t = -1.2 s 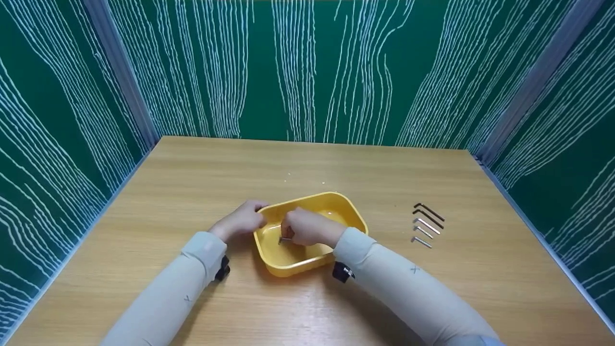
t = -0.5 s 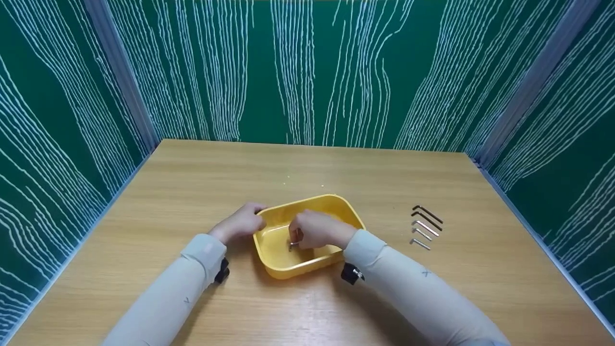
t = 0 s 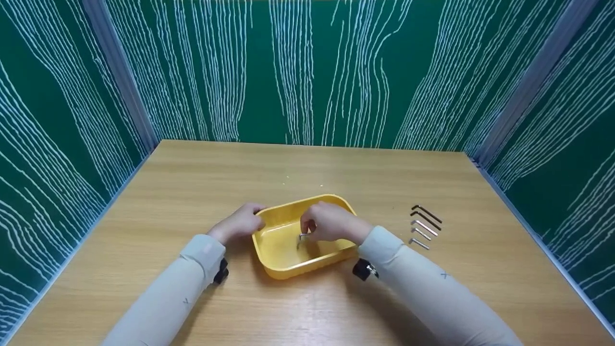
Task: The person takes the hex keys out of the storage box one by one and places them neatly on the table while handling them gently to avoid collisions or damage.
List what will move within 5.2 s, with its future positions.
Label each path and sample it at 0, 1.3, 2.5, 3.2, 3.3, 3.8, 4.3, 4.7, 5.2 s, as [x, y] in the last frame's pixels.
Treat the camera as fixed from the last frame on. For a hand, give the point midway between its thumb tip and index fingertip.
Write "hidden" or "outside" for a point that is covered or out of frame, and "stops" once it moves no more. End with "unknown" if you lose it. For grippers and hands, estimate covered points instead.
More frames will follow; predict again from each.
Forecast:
small silver hex key: [307, 235] [336, 214] [370, 213] [381, 216] [382, 217] [390, 225] [398, 235] [405, 243] [413, 251]
right hand: [318, 235] [352, 214] [381, 213] [393, 217] [396, 218] [402, 225] [409, 234] [419, 242] [428, 251]

